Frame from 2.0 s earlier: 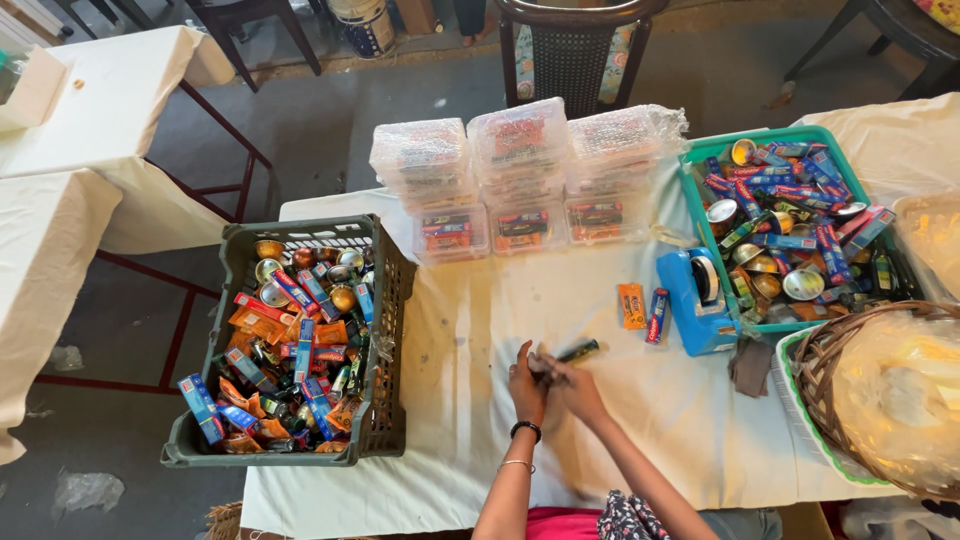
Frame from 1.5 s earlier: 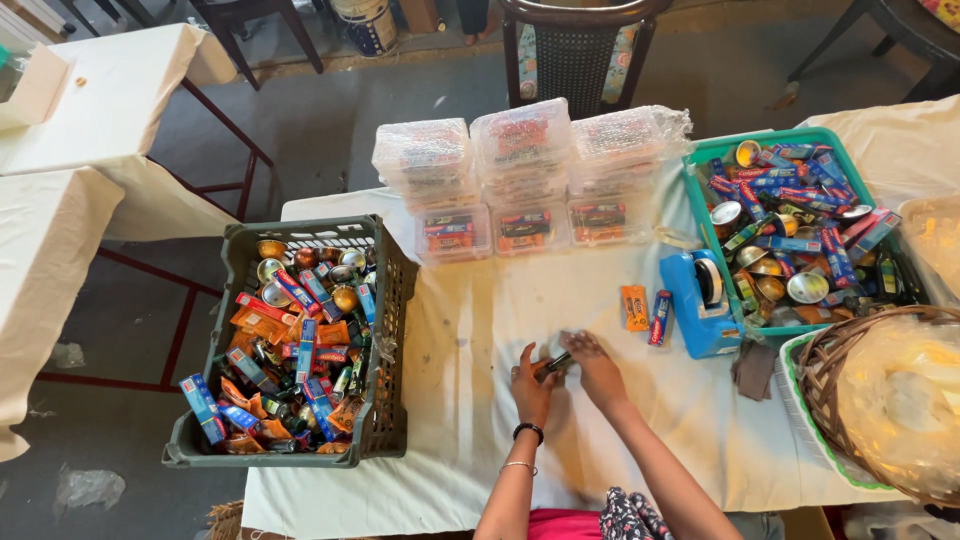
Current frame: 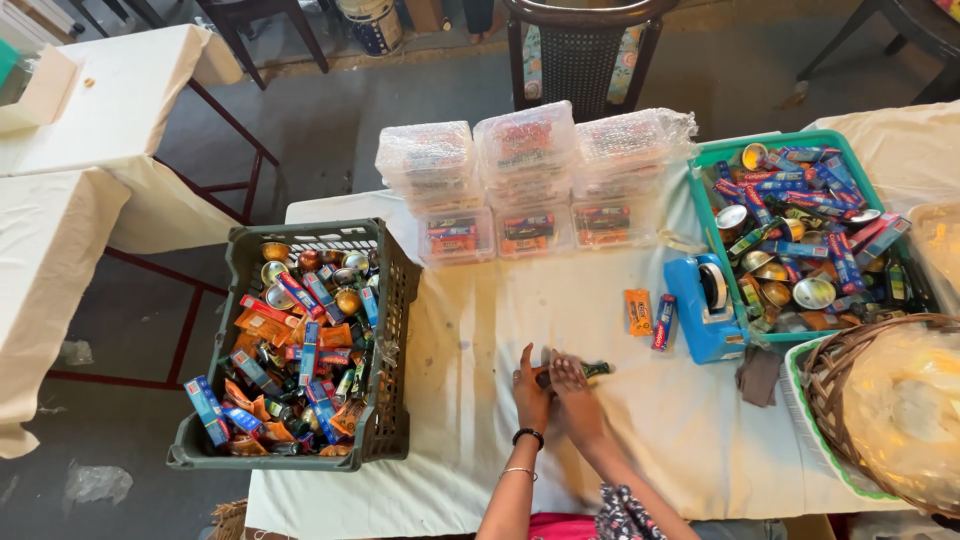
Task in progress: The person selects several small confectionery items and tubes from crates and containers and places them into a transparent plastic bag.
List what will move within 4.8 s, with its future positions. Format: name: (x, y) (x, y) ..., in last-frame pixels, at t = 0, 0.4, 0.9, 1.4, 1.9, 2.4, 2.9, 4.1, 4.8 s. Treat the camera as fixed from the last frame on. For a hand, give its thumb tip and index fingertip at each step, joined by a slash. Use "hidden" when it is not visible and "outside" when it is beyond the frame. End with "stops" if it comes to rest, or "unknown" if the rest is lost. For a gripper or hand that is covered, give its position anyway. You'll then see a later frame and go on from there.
small brown wiping rag: (555, 359) (557, 369) (578, 359) (573, 361) (557, 370) (556, 379) (557, 376) (566, 358) (593, 348)
left hand: (551, 380)/(530, 343) (559, 382)/(534, 343) (563, 386)/(542, 348) (553, 386)/(539, 352) (555, 388)/(541, 352) (550, 385)/(542, 352) (549, 383)/(542, 356) (555, 370)/(549, 364) (559, 370)/(554, 361)
right hand: (562, 391)/(554, 361) (573, 373)/(565, 356) (584, 377)/(579, 359) (579, 379)/(562, 364) (563, 384)/(556, 377) (570, 399)/(555, 382) (571, 386)/(559, 380) (566, 366)/(560, 358) (589, 360)/(585, 352)

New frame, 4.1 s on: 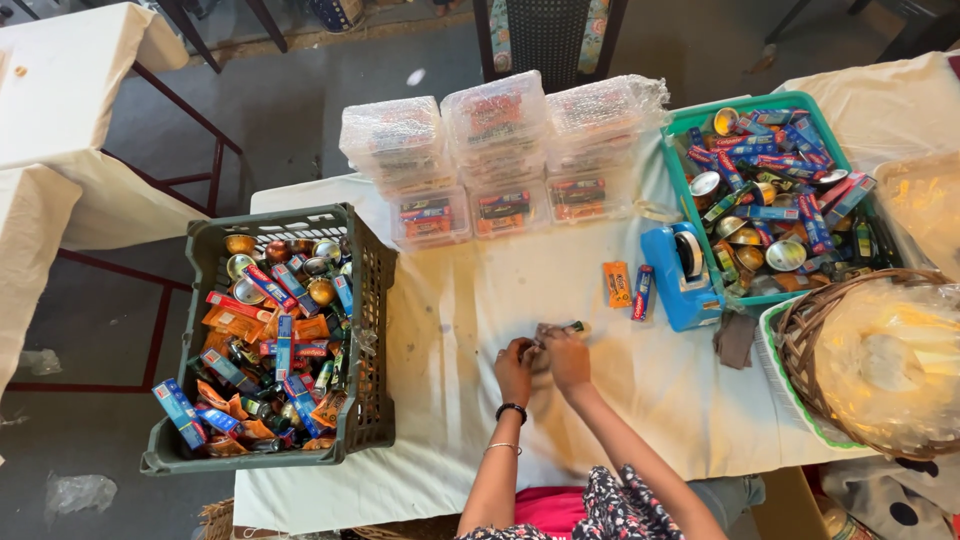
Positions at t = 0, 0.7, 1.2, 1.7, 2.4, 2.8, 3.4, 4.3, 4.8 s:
small brown wiping rag: (546, 334) (572, 323) (570, 323) (535, 346) (550, 333) (566, 320) (545, 333) (546, 320) (552, 314)
right hand: (546, 342)/(539, 335) (568, 335)/(563, 327) (571, 326)/(564, 322) (537, 346)/(530, 342) (553, 341)/(545, 336) (574, 328)/(561, 316) (556, 347)/(544, 339) (548, 337)/(536, 328) (560, 322)/(550, 307)

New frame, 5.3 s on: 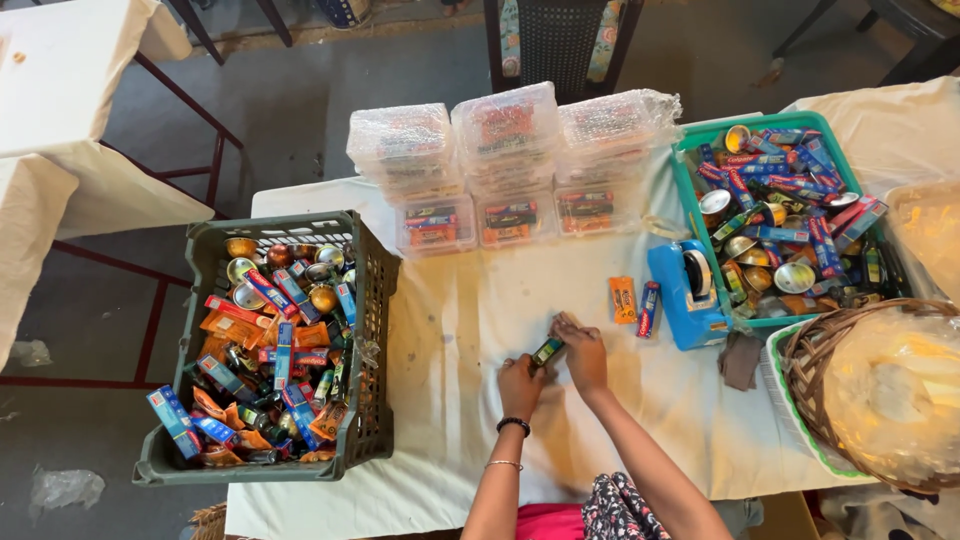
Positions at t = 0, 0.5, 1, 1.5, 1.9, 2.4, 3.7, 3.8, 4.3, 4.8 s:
small dark green bottle: (547, 351) (557, 342) (548, 352) (553, 340) (549, 351) (533, 331) (530, 343) (531, 336) (526, 344) (536, 335)
small brown wiping rag: (562, 324) (537, 358) (556, 321) (538, 359) (551, 328) (543, 339) (548, 356) (540, 358) (524, 332) (557, 354)
right hand: (569, 342)/(554, 328) (544, 368)/(539, 349) (564, 338)/(553, 321) (551, 377)/(536, 361) (559, 342)/(548, 334) (548, 348)/(546, 332) (553, 370)/(549, 349) (552, 369)/(543, 351) (529, 337)/(517, 332) (559, 368)/(550, 352)

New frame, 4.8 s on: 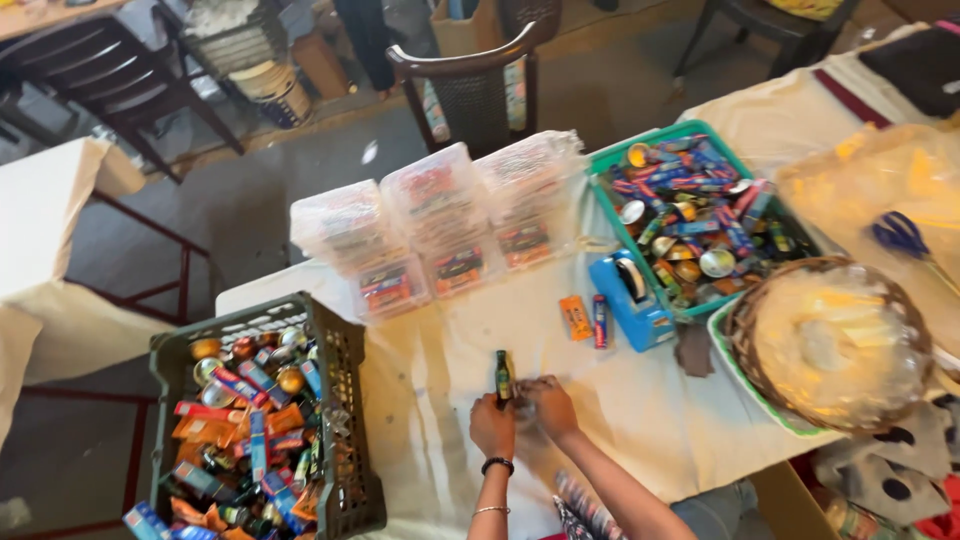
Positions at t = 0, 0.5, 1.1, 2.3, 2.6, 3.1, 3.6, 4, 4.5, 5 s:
small dark green bottle: (502, 378) (588, 313) stops
small brown wiping rag: (526, 391) (621, 407) (662, 370) stops
transparent plastic bag: hidden hidden hidden (800, 294) (785, 296) (744, 276) (699, 313) (626, 336) (585, 346) (575, 352)
white rounded stone weight: (821, 343) (821, 343) (827, 328) (853, 330) (871, 333) (825, 313) (819, 331) stops
left hand: (510, 402)/(501, 399) (582, 359)/(567, 346) (565, 446)/(562, 432) (779, 282)/(782, 277) (761, 267)/(765, 275) (750, 263)/(762, 258) (656, 293)/(657, 297) (591, 353)/(586, 347) (553, 374)/(549, 366) (543, 371)/(545, 374)
right hand: (532, 405)/(520, 391) (638, 412)/(623, 397) (800, 349)/(831, 319) (825, 344)/(843, 323) (867, 347)/(874, 328) (810, 335)/(838, 304) (758, 334)/(748, 314) (655, 350)/(656, 338) (617, 370)/(619, 364) (608, 383)/(609, 377)

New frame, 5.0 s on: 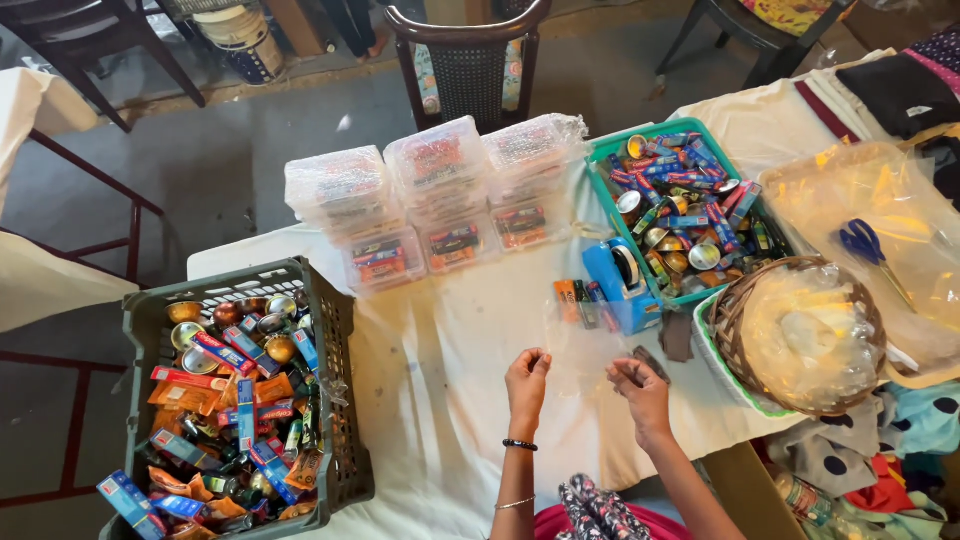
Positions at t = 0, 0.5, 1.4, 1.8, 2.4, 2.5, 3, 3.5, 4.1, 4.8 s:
small dark green bottle: (586, 305) (586, 305) (586, 305) (586, 305) (586, 298) (587, 296) (615, 354) (576, 348) (558, 336) (558, 318)
small blue and red toothpaste box: (605, 307) (605, 307) (605, 307) (605, 307) (605, 307) (605, 307) (605, 307) (605, 307) (605, 307) (625, 299)
transparent plastic bag: (582, 339) (590, 336) (549, 340) (525, 351) (525, 346) (523, 339) (543, 339) stops
left hand: (550, 356)/(551, 359) (565, 368)/(557, 367) (510, 356)/(492, 339) (541, 376)/(528, 339) (567, 382)/(550, 357) (560, 374)/(551, 358) (560, 369)/(558, 372) (573, 371)/(575, 366) (577, 376)/(579, 362) (568, 380)/(567, 367)
right hand: (611, 370)/(613, 365) (615, 366)/(616, 360) (564, 383)/(560, 378) (554, 402)/(547, 398) (586, 309)/(583, 286) (590, 306)/(585, 279) (630, 353)/(629, 340) (596, 357)/(595, 347) (584, 349)/(583, 344) (622, 327)/(639, 308)

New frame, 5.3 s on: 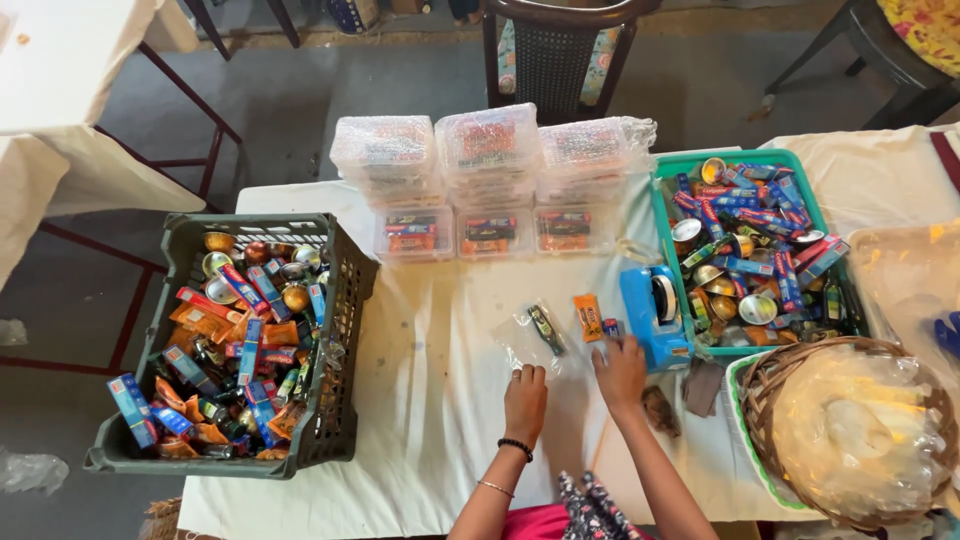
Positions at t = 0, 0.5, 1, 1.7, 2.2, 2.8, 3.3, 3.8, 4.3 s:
small dark green bottle: (546, 332) (546, 332) (546, 332) (520, 321) (511, 336) (524, 341) (527, 342) (522, 346) (517, 354)
orange sachet: (588, 316) (593, 337) (539, 351) (513, 338) (508, 359) (515, 357) (537, 362) (559, 366) (558, 357)
transparent plastic bag: (531, 341) (529, 338) (528, 337) (510, 333) (513, 343) (517, 347) (518, 341) (516, 348) (524, 345)
left hand: (538, 385)/(539, 373) (530, 383)/(530, 376) (538, 383)/(538, 373) (540, 380)/(538, 370) (483, 352)/(484, 329) (499, 350)/(507, 334) (518, 347)/(515, 337) (505, 366)/(523, 341) (511, 369)/(519, 344)
right hand: (594, 350)/(604, 334) (595, 347)/(604, 337) (548, 362)/(547, 353) (536, 345)/(545, 335) (535, 352)/(550, 340) (541, 364)/(536, 358) (524, 359)/(537, 363) (574, 372)/(583, 360) (575, 361)/(575, 358)

